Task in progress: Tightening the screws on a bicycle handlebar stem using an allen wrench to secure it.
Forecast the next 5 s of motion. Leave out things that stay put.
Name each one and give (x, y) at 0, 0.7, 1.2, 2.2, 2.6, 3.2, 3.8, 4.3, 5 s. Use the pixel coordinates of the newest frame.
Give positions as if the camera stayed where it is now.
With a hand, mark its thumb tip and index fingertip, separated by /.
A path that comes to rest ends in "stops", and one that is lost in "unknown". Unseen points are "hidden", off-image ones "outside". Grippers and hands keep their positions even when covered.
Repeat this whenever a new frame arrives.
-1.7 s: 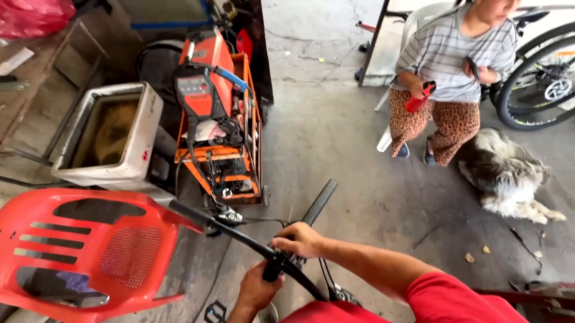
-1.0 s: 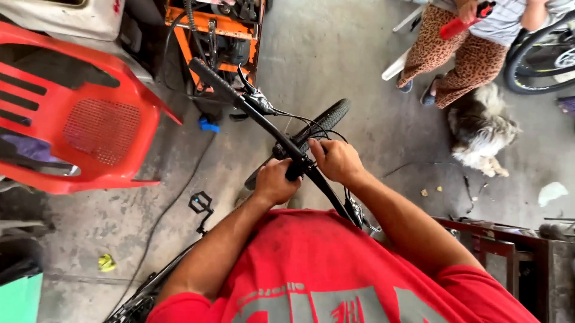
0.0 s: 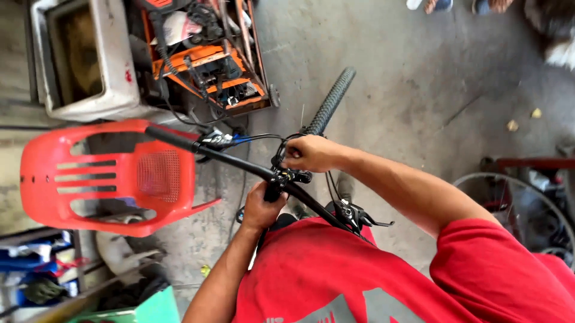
black mountain bicycle: (280, 178) (280, 182) (281, 180) (290, 175) (279, 185) (279, 190) (275, 174) (289, 182) (290, 183)
red folding allen wrench set: (291, 155) (301, 158) (296, 164) (301, 162) (316, 171) (277, 152) (309, 145) (306, 164) (301, 163)
left hand: (288, 195)/(277, 188) (285, 197)/(278, 187) (287, 195)/(278, 186) (292, 194)/(290, 183) (277, 185)/(271, 181) (285, 170)/(274, 147) (267, 175)/(254, 173) (289, 192)/(282, 191) (288, 190)/(282, 191)
right hand: (283, 165)/(293, 160) (296, 167)/(295, 167) (301, 174)/(297, 174) (307, 173)/(301, 170) (293, 162)/(293, 156) (278, 162)/(277, 142) (302, 159)/(303, 149) (310, 170)/(311, 167) (310, 167)/(308, 168)

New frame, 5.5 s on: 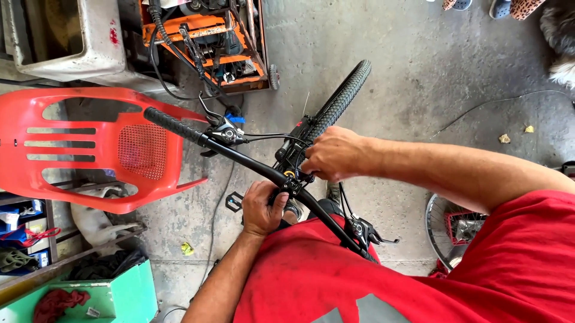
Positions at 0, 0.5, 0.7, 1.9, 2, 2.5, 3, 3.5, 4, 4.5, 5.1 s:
red folding allen wrench set: (305, 167) hidden hidden (331, 163) (335, 163) (336, 167) (323, 168) (330, 172) (335, 162) (347, 183) (325, 167)
left hand: (289, 194)/(282, 193) (285, 193)/(282, 193) (286, 195)/(283, 195) (291, 190)/(285, 187) (291, 192)/(287, 191) (292, 197)/(287, 193) (297, 195)/(288, 191) (301, 195)/(292, 191) (291, 193)/(286, 191) (292, 190)/(291, 192) (284, 189)/(287, 185)
right hand: (315, 173)/(312, 172) (316, 175)/(305, 167) (306, 183)/(311, 167) (314, 165)/(333, 167) (319, 165)/(340, 173) (340, 167)/(328, 158) (319, 183)/(333, 172) (318, 195)/(327, 174) (322, 160)/(334, 170) (330, 165)/(339, 177) (326, 180)/(337, 179)

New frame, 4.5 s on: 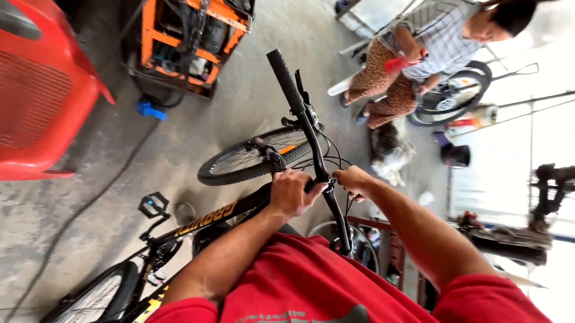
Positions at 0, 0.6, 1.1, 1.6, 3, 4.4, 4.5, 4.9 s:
black mountain bicycle: (323, 180) (322, 176) (306, 170) (305, 168) (318, 166) (309, 170) stops
red folding allen wrench set: (349, 190) (344, 174) (323, 164) (324, 159) (348, 174) (337, 159) stops
left hand: (324, 185)/(307, 190) (323, 182)/(309, 183) (306, 172)/(293, 170) (304, 172)/(291, 171) (317, 170)/(300, 171) (311, 176)/(296, 174) stops
right hand: (334, 175)/(343, 186) (343, 184)/(353, 184) (321, 176)/(328, 159) (313, 155)/(328, 165) (327, 165)/(344, 172) (328, 173)/(322, 159) (327, 170)/(323, 160) (327, 167)/(325, 161)

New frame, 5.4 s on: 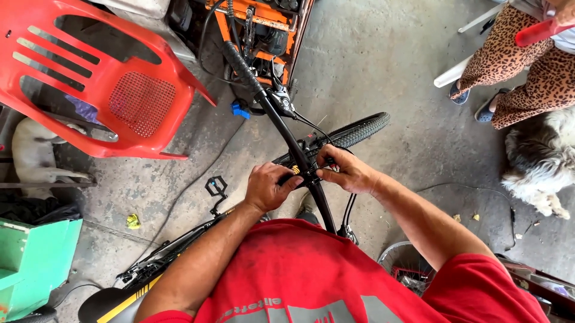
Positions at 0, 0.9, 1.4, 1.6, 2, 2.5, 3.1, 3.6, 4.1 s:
black mountain bicycle: (308, 173) (312, 172) (316, 174) (306, 175) (293, 163) (298, 160) (305, 162) (307, 170) (307, 167)
red folding allen wrench set: (331, 164) (334, 161) (346, 167) (331, 164) (306, 161) (319, 148) (324, 145) (331, 166) (331, 165)
left hand: (302, 180)/(294, 177) (306, 178)/(297, 176) (308, 180)/(301, 180) (297, 177)/(292, 177) (288, 172)/(284, 172) (293, 165)/(289, 167) (298, 169)/(292, 168) (300, 176)/(294, 175) (299, 171)/(293, 169)
right hand: (316, 173)/(320, 165) (315, 156)/(331, 168) (340, 188)/(353, 177) (332, 172)/(336, 159) (301, 178)/(319, 156) (303, 145)/(315, 152) (311, 141)/(325, 159) (321, 151)/(330, 162) (324, 173)/(332, 170)

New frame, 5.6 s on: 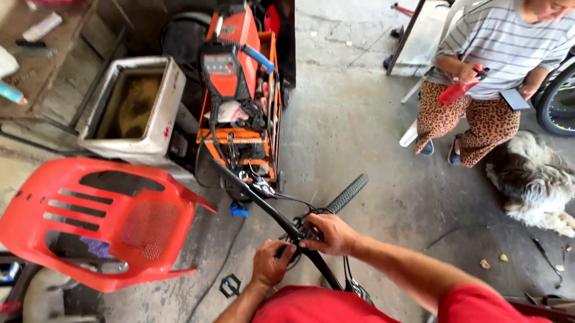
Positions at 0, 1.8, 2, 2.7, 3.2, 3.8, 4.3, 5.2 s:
black mountain bicycle: (299, 240) hidden (302, 257) (316, 268) (314, 266) (311, 269) (311, 269) (303, 259)
red folding allen wrench set: (314, 233) (318, 256) (323, 258) (341, 267) (334, 260) (326, 250) (327, 253) hidden
right hand: (301, 245)/(314, 233) (329, 263)/(326, 255) (331, 268)/(332, 260) (332, 274)/(344, 273) (324, 265)/(336, 270) (321, 254)/(321, 256) (322, 256)/(324, 258) (320, 241)/(332, 242)

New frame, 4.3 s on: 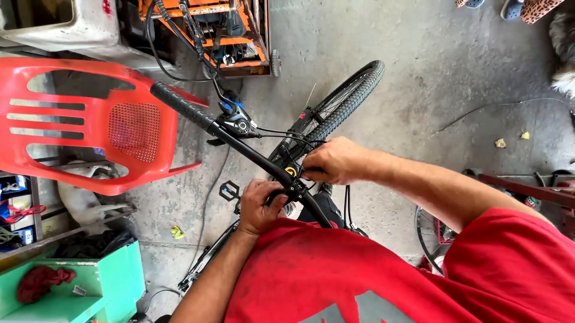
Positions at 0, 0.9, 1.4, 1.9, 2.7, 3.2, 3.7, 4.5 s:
black mountain bicycle: (294, 186) (288, 171) hidden hidden (278, 177) (281, 179) (292, 182) (302, 179)
red folding allen wrench set: (312, 170) hidden hidden hidden (310, 170) (315, 175) (322, 175) (341, 167)
left hand: (288, 197)/(284, 189) (278, 177)/(280, 174) unknown
right hand: (305, 174)/(308, 174) (301, 158)/(317, 157) (312, 181)/(313, 191) (308, 167)/(319, 177) (301, 179)/(300, 170) (309, 185)/(303, 175) (306, 180)/(318, 165) (326, 155)/(346, 173)

